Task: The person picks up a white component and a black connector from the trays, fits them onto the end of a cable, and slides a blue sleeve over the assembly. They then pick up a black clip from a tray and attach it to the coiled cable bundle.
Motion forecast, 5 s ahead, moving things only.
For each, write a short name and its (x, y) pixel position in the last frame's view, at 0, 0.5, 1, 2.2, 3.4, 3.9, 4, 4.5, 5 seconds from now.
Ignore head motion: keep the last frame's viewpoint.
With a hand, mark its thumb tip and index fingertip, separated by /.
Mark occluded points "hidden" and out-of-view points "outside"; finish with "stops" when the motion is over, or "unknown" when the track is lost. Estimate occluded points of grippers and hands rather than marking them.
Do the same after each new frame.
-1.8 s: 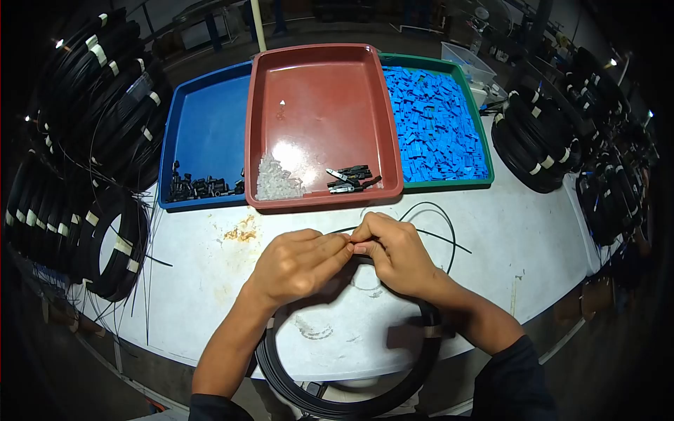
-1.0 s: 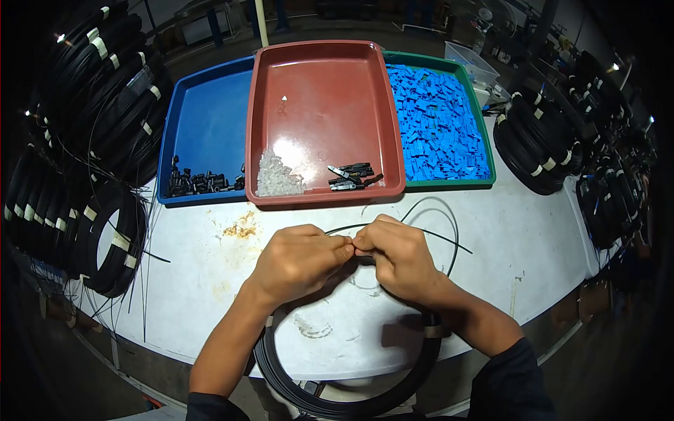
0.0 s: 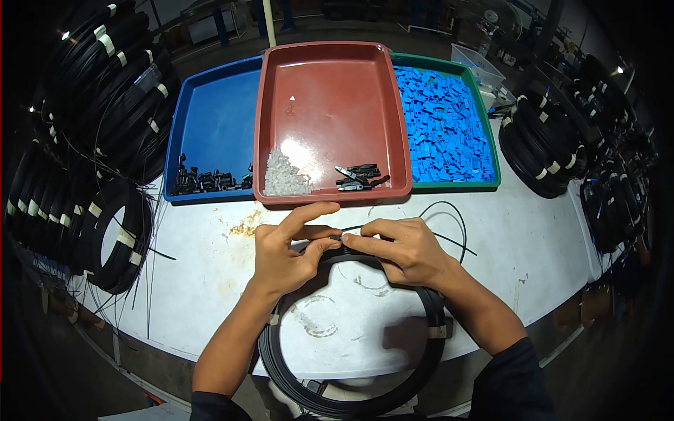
coiled black cable: (352, 333) (349, 332) (350, 330) (342, 309) (343, 314) (352, 329) stops
black connector: (342, 239) (348, 245) (348, 234) (351, 238) (350, 238) (361, 224) (368, 218) (364, 221) (358, 224)
small translucent white cap: hidden hidden hidden hidden hidden (342, 199) (346, 207) (348, 220) (347, 225)
left hand: (331, 239)/(329, 206) (339, 249)/(341, 244) (286, 190)/(289, 181) (268, 158)/(281, 154) (283, 153)/(281, 148) (340, 204)/(339, 191) (341, 208)/(336, 188) (341, 225)/(338, 204) (341, 227)/(340, 208)
right hand: (374, 252)/(348, 239) (370, 253)/(351, 243) (377, 244)/(358, 233) (374, 246)/(357, 232) (375, 244)/(358, 232) (380, 229)/(372, 221) (385, 224)/(381, 216) (384, 228)/(376, 218) (380, 230)/(373, 222)

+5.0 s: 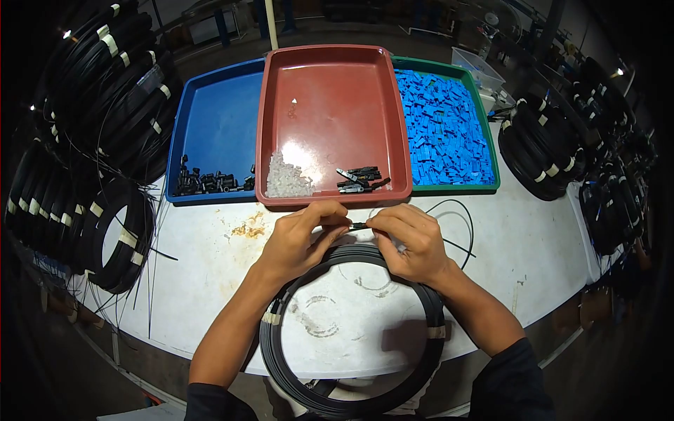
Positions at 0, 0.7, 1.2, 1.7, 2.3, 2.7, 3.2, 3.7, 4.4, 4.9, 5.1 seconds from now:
coiled black cable: (353, 332) (381, 317) (388, 300) (395, 302) (379, 316) (353, 328) (351, 330) (353, 331) (357, 329) (364, 331) (364, 332)
black connector: (359, 226) (347, 238) (337, 240) (345, 243) (348, 240) (355, 239) (354, 239) (356, 236) (352, 232) stops
small translucent white cap: (349, 226) hidden hidden hidden hidden (346, 240) (345, 241) (347, 237) hidden hidden hidden
left hand: (342, 228)/(341, 210) (330, 232)/(326, 226) (254, 161)/(278, 162) (324, 241)/(326, 239) (323, 240)/(335, 235) (336, 239)/(343, 235) (338, 239)/(344, 235) (340, 237)/(345, 231) (346, 235)/(346, 222) (341, 229)/(344, 214) (342, 231)/(343, 222)
right hand: (381, 232)/(374, 224) (371, 244)/(369, 235) (365, 250)/(370, 241) (366, 248)/(368, 241) (366, 245)/(370, 237) (367, 238)/(366, 233) (366, 239)/(365, 233) (368, 238)/(369, 231) (372, 238)/(362, 232) (374, 234)/(369, 224) (372, 242)/(366, 232)

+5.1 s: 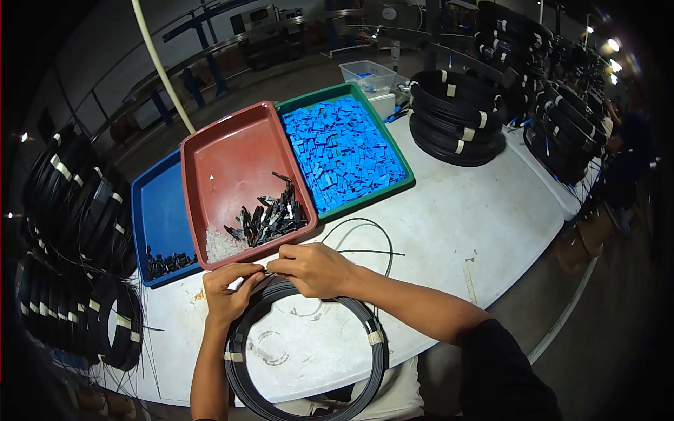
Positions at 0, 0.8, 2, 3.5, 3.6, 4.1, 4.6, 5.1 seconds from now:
coiled black cable: (305, 353) (310, 327) (303, 310) (292, 355) stops
black connector: (266, 273) (319, 204) (314, 204) (271, 255) (269, 259) (269, 266) (265, 271) (265, 272)
small translucent white cap: hidden hidden (307, 203) (260, 257) (258, 262) hidden hidden hidden
blue connector sleeve: hidden hidden hidden (239, 256) (240, 260) (252, 272) hidden hidden
left hand: (260, 274)/(258, 267) (319, 164)/(325, 156) (322, 153)/(330, 148) (252, 259)/(249, 256) (253, 262)/(252, 259) (263, 273)/(261, 265) (258, 277)/(255, 267) (261, 278)/(257, 267)
right hand: (285, 276)/(274, 270) (326, 203)/(323, 198) (328, 209)/(323, 203) (283, 258)/(280, 251) (281, 262)/(278, 255) (280, 272)/(275, 263) (282, 277)/(269, 270) (288, 278)/(264, 268)

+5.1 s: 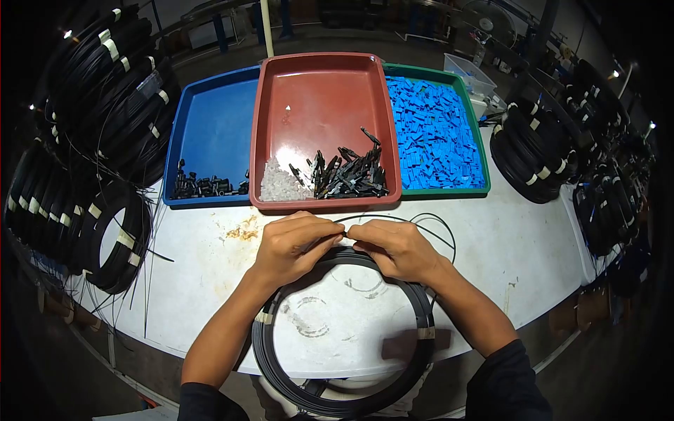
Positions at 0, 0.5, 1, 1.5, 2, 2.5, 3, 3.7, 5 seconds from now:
black connector: (345, 234) (348, 236) (348, 237) (348, 235) (351, 227) (356, 221) (356, 222) (356, 220) (353, 250)
blue connector sleeve: hidden hidden hidden hidden hidden (314, 223) (323, 221) (324, 221) (337, 251)
right hand: (365, 247)/(347, 229) (367, 249)/(347, 232) (367, 249)/(349, 234) (366, 248)/(350, 235) (363, 234)/(368, 223) (370, 227)/(373, 220) (368, 228)/(372, 221) (370, 226)/(373, 219) (359, 253)/(365, 247)

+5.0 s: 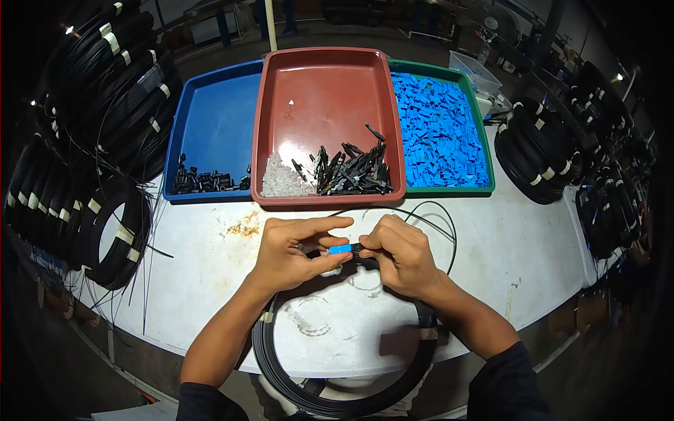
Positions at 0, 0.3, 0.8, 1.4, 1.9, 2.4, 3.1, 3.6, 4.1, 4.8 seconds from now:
left hand: (345, 253)/(349, 218) (347, 255)/(354, 224) (344, 254)/(354, 229) (346, 253)/(352, 242) (347, 255)/(350, 251) (348, 254)/(350, 246) (347, 256)/(349, 251) (346, 252)/(347, 246) stops

